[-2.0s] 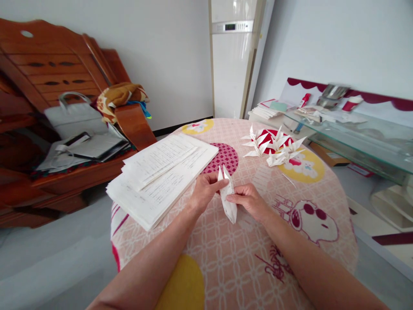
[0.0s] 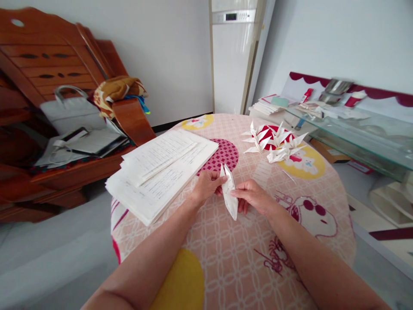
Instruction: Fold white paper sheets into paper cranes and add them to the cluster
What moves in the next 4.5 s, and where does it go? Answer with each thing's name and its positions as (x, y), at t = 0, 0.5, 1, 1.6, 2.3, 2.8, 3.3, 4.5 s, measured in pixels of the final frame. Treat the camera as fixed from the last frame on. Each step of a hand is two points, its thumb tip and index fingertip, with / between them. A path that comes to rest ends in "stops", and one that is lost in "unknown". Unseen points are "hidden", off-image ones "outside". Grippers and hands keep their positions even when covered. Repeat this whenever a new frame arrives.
left hand: (232, 176)/(225, 185) (226, 187)/(227, 183) (222, 199)/(231, 192) (227, 199)/(233, 195) (226, 191)/(226, 196) (224, 192)/(223, 196) (223, 189)/(219, 195) (223, 186)/(221, 192)
right hand: (228, 193)/(233, 202) (233, 196)/(231, 193) (239, 195)/(229, 193) (240, 197)/(230, 194) (234, 194)/(234, 198) (234, 191)/(236, 198) (235, 189)/(234, 196) (232, 185)/(233, 190)

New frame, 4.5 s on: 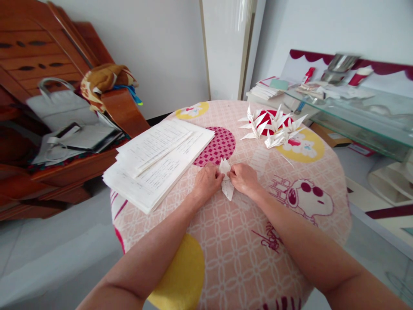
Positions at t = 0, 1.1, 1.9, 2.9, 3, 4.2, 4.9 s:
partly folded white paper crane: (226, 180) (227, 180) (226, 180) (216, 179) (217, 179) (216, 184) (215, 179)
left hand: (220, 174)/(218, 180) (222, 176)/(227, 169) (220, 178)/(222, 158) (218, 164)/(215, 156) (217, 165)/(216, 158) unknown
right hand: (229, 172)/(231, 177) (230, 174)/(234, 180) (229, 175)/(232, 178) (218, 179)/(219, 170) (218, 179)/(219, 170) (217, 172)/(220, 175) (221, 171)/(224, 177)

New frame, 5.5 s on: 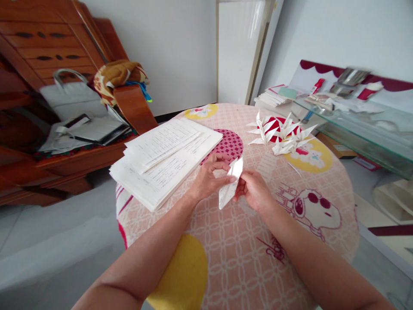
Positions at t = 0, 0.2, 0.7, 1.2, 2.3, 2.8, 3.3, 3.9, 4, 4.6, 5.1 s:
left hand: (237, 179)/(233, 176) (237, 180)/(233, 181) (236, 175)/(223, 181) (236, 174)/(225, 180) (237, 173)/(227, 178) (234, 170)/(223, 179) (236, 172)/(227, 177) (232, 170)/(225, 174) (232, 171)/(225, 174) (236, 177)/(232, 161) (234, 175)/(228, 160)

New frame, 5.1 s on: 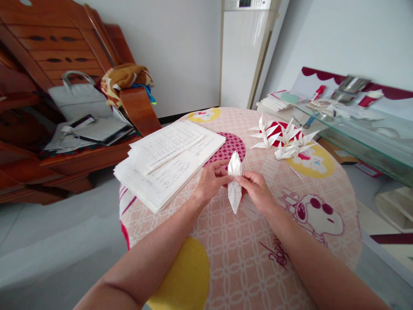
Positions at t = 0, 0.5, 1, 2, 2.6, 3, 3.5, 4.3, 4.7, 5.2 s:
partly folded white paper crane: (235, 182) (239, 181) (235, 164) (239, 187) (239, 186) (239, 182) (238, 184) (234, 192) (233, 183) (235, 180)
left hand: (237, 178)/(232, 163) (232, 173)/(234, 156) (236, 172)/(233, 177) (238, 179)/(235, 177) (242, 177)/(238, 179) (240, 176)/(238, 177) (239, 177)/(236, 180) (238, 175)/(229, 185) (238, 170)/(230, 181) (240, 170)/(230, 178)
right hand: (235, 177)/(236, 184) (241, 174)/(241, 184) (251, 170)/(248, 178) (242, 180)/(240, 178) (247, 178)/(238, 182) (249, 180)/(238, 181) (245, 176)/(241, 180) (238, 178)/(238, 184) (238, 172)/(240, 178) (240, 169)/(242, 176)

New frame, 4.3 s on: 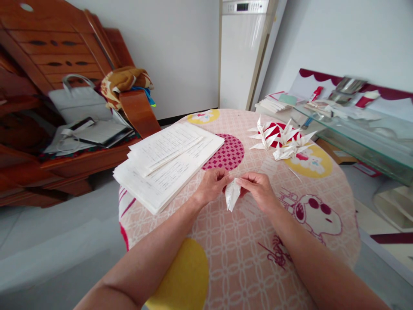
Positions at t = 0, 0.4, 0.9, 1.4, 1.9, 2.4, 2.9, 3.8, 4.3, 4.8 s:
partly folded white paper crane: (232, 193) (232, 184) (233, 181) (236, 174) (237, 173) (235, 178) (234, 179) (235, 180) (236, 180) (236, 188)
left hand: (237, 176)/(227, 186) (236, 171)/(229, 182) (238, 171)/(229, 179) (234, 173)/(235, 171) (233, 173)/(235, 169) (235, 172)/(232, 174) (235, 172)/(232, 172) (238, 176)/(236, 176) (244, 182)/(238, 179) (240, 177)/(238, 180)
right hand: (237, 179)/(237, 185) (237, 173)/(239, 179) (239, 170)/(240, 177) (243, 175)/(238, 178) (244, 174)/(242, 180) (244, 176)/(239, 181) (243, 178)/(236, 176) (239, 177)/(240, 169) (238, 178)/(243, 180) (239, 179)/(241, 179)

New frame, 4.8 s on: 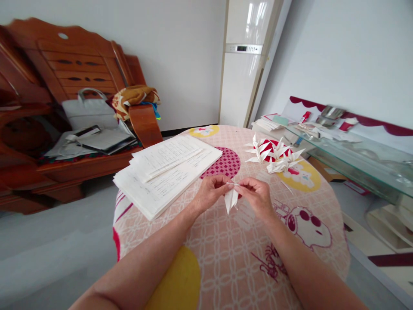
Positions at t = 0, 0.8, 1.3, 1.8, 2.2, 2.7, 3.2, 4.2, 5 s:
partly folded white paper crane: (231, 196) (230, 201) (236, 196) (238, 193) (231, 179) (236, 186) (235, 185) (237, 189) (236, 188)
left hand: (235, 185)/(233, 189) (235, 186)/(228, 192) (232, 183)/(235, 182) (236, 193)/(236, 183) (233, 187)/(233, 187) (234, 196)/(232, 197) (232, 195)/(232, 196) (235, 199)/(232, 200) (233, 198)/(230, 199)
right hand: (235, 187)/(236, 188) (233, 187)/(234, 191) (236, 186)/(237, 189) (238, 185)/(238, 187) (236, 184)/(236, 190) (244, 179)/(240, 185) (247, 179)/(245, 173) (250, 185)/(246, 193) (250, 178)/(245, 186)

